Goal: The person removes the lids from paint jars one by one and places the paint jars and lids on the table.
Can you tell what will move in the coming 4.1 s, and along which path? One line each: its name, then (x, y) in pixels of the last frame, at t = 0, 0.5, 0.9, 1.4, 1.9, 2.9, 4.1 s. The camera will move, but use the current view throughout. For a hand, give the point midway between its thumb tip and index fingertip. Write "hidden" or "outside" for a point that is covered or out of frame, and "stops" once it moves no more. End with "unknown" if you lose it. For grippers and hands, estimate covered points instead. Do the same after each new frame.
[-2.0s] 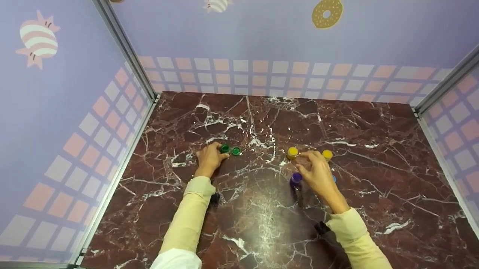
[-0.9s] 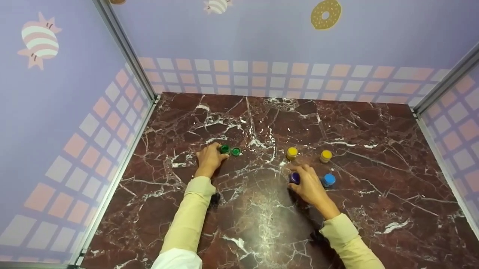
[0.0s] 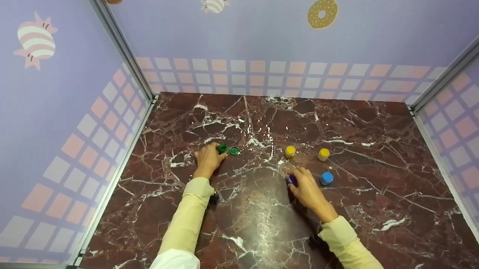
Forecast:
purple paint jar: (292, 183) (284, 189) (283, 192) (279, 195) (275, 197) (268, 200) (261, 204)
purple jar lid: (293, 179) (284, 186) (283, 189) (279, 192) (275, 195) (268, 198) (262, 201)
left hand: (221, 147) (221, 147) (220, 150) (226, 158) (241, 171) (254, 196) (258, 199)
right hand: (285, 176) (278, 184) (277, 187) (272, 188) (268, 190) (261, 194) (255, 198)

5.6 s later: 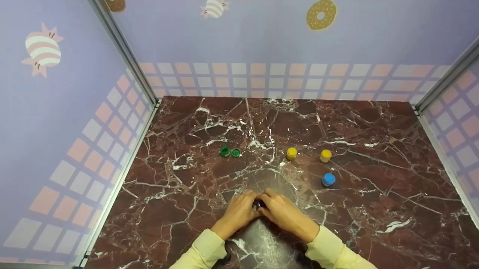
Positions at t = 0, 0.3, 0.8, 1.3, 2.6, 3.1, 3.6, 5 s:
right hand: (255, 201) (256, 203) (257, 206) (257, 204) (258, 200) (257, 201) (257, 202) (260, 188)

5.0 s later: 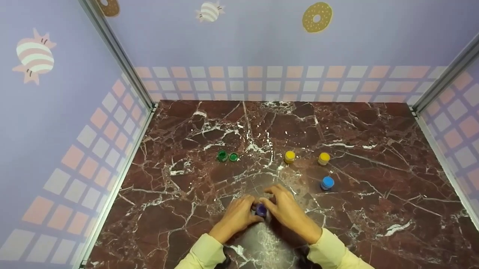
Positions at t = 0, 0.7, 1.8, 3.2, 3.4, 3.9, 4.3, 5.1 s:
right hand: (259, 193) (256, 204) (256, 207) (267, 191) (262, 194) (254, 204) (256, 206) (256, 213)

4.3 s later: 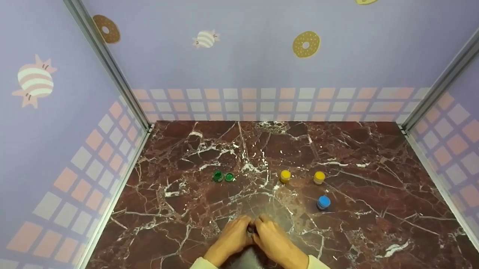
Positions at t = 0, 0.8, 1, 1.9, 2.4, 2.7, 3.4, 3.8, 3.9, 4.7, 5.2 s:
right hand: (252, 228) (253, 235) (252, 235) (259, 212) (251, 223) (252, 226) (250, 231) (252, 236) (251, 236) (254, 218) (251, 226)

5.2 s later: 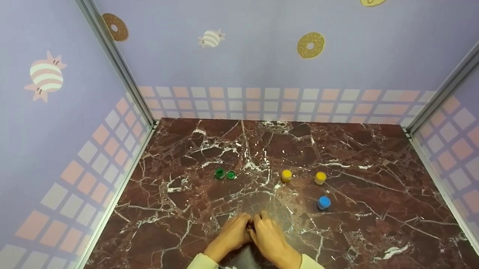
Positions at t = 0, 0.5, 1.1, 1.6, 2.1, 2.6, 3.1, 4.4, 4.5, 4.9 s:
purple paint jar: hidden hidden hidden hidden (253, 233) (254, 233) (255, 232) (246, 225) (242, 223) (231, 213)
purple jar lid: hidden hidden hidden hidden (254, 230) (255, 231) (262, 227) (269, 221) (269, 221) (278, 212)
left hand: (249, 228) (250, 229) (253, 231) (253, 231) (253, 230) (253, 230) (253, 230) (244, 223) (241, 220) (229, 211)
right hand: (250, 224) (250, 225) (250, 233) (250, 232) (249, 230) (253, 230) (256, 227) (267, 217) (268, 217) (276, 209)

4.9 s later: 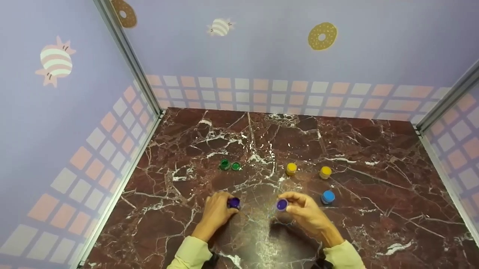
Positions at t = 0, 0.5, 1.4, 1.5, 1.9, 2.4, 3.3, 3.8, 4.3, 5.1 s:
purple paint jar: (234, 203) (224, 195) (218, 185) stops
purple jar lid: (282, 204) (291, 197) (285, 191) (285, 190) (284, 189) (281, 186) (266, 177) (246, 176) (240, 177) (235, 184)
left hand: (233, 202) (224, 193) (218, 183) stops
right hand: (280, 201) (289, 193) (284, 187) (284, 186) (282, 186) (279, 182) (263, 173) (242, 174) (237, 176) (233, 182)

